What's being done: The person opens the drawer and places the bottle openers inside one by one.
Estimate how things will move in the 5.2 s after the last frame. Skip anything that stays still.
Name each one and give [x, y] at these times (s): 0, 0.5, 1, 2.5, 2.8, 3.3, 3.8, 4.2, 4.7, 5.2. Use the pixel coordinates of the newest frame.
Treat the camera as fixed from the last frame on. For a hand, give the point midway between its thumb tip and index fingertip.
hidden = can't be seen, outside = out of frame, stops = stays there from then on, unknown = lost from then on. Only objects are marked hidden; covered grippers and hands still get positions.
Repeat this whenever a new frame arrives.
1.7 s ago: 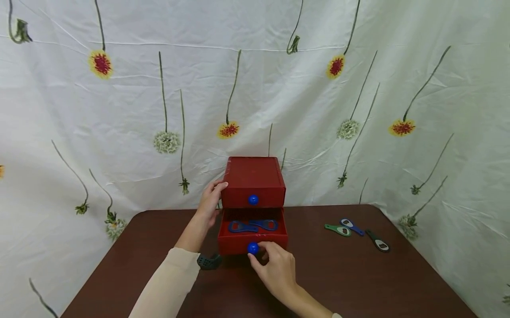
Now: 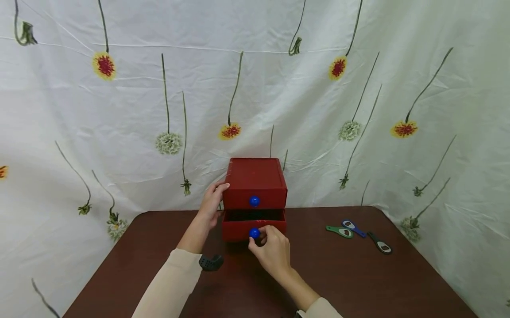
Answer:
red middle drawer with blue knob: [254, 230] [254, 224] [255, 220] stops
red bottom drawer with blue knob: hidden hidden [251, 236] [251, 236] [255, 235] [254, 235] [255, 238] [257, 242] [256, 247] [256, 252]
right hand: [243, 237] [244, 231] [245, 226] [244, 235] [242, 242] [243, 239] [244, 244] [245, 249] [244, 254] [245, 260]

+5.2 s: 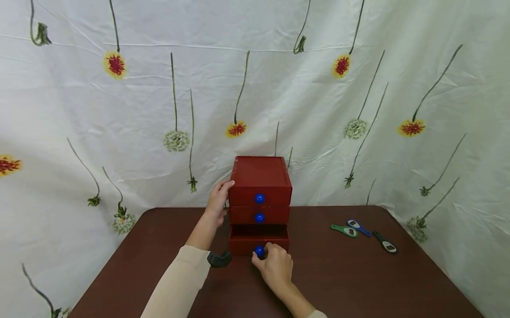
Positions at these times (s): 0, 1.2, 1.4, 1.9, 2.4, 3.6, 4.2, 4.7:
red bottom drawer with blue knob: [259, 247] [259, 257] [259, 259] [257, 266] stops
right hand: [248, 256] [249, 267] [248, 270] [249, 279] [248, 282] [296, 230] [326, 223] [335, 226]

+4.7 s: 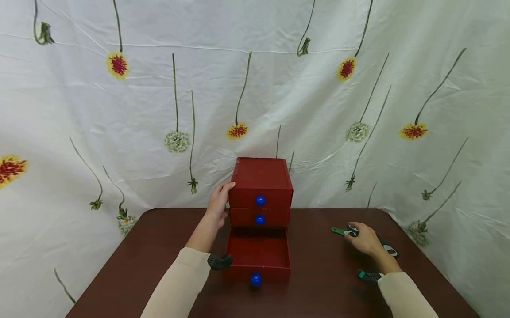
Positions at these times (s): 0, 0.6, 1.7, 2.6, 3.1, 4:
green bottle opener: [345, 232] [344, 232] [338, 232] [296, 234] [271, 236] [251, 237]
right hand: [336, 229] [337, 232] [330, 233] [288, 235] [264, 237] [244, 240]

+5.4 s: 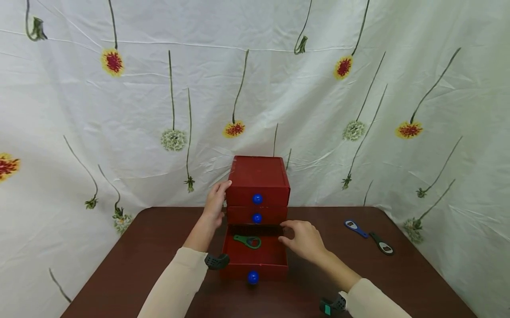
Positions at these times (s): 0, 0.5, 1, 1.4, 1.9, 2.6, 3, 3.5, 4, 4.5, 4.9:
black bottle opener: [382, 245] [382, 245] [382, 245] [382, 245] [381, 241] [381, 240] [361, 230] [344, 227] [327, 228] [305, 230] [282, 235]
right hand: [270, 232] [304, 222] [348, 221] [369, 233] [372, 241] [369, 240] [351, 229] [333, 226] [314, 228] [292, 232] [270, 237]

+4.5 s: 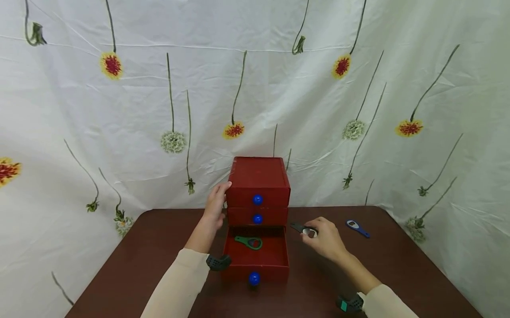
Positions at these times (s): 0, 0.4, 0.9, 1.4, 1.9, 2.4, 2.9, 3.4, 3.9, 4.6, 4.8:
black bottle opener: [305, 231] [283, 236] [256, 243] [246, 247] [243, 260] stops
right hand: [293, 232] [271, 237] [247, 244] [234, 246] [240, 243] [256, 240] [276, 234] [303, 226] [326, 222] [345, 225] [341, 224]

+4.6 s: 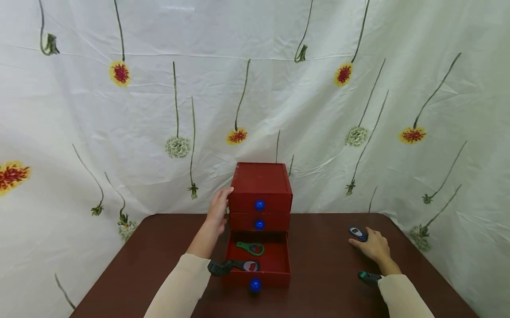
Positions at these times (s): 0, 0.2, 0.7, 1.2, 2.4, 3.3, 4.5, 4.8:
blue bottle opener: [360, 235] [358, 235] [357, 235] [353, 235] [318, 230] [285, 240] [267, 264] [267, 264]
right hand: [348, 232] [345, 230] [344, 232] [339, 233] [301, 229] [267, 241] [253, 244] [254, 247]

